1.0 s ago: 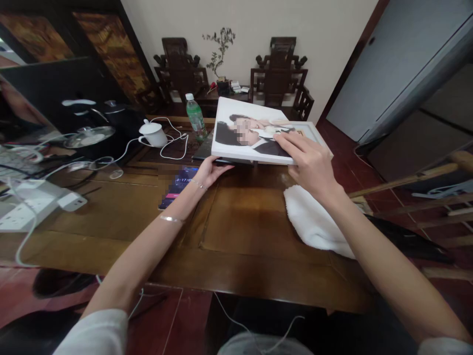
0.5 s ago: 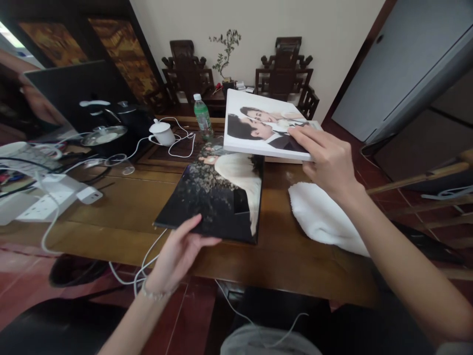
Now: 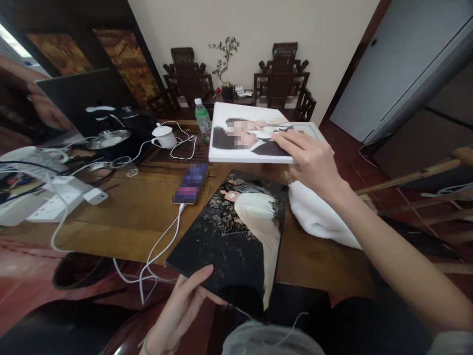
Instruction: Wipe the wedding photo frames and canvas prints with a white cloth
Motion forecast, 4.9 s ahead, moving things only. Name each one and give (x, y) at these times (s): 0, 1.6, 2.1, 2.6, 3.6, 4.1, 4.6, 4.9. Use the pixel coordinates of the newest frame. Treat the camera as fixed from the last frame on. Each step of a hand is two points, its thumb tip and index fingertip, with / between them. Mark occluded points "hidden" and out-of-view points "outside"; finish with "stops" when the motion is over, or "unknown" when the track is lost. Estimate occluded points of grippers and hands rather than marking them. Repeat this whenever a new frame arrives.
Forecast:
white canvas print of a couple: (251, 133) (239, 144) (240, 145) (239, 142) (244, 143) stops
dark wedding photo panel: (236, 235) hidden hidden (243, 228) (243, 223) (255, 206) (265, 191) (265, 188)
white cloth: (319, 217) (319, 217) (319, 217) (319, 217) (363, 199) (371, 188) (378, 177) (308, 197)
right hand: (293, 154)/(271, 135) (248, 162)/(248, 151) (245, 160)/(247, 152) (248, 152)/(246, 148) (363, 188)/(359, 184) unknown

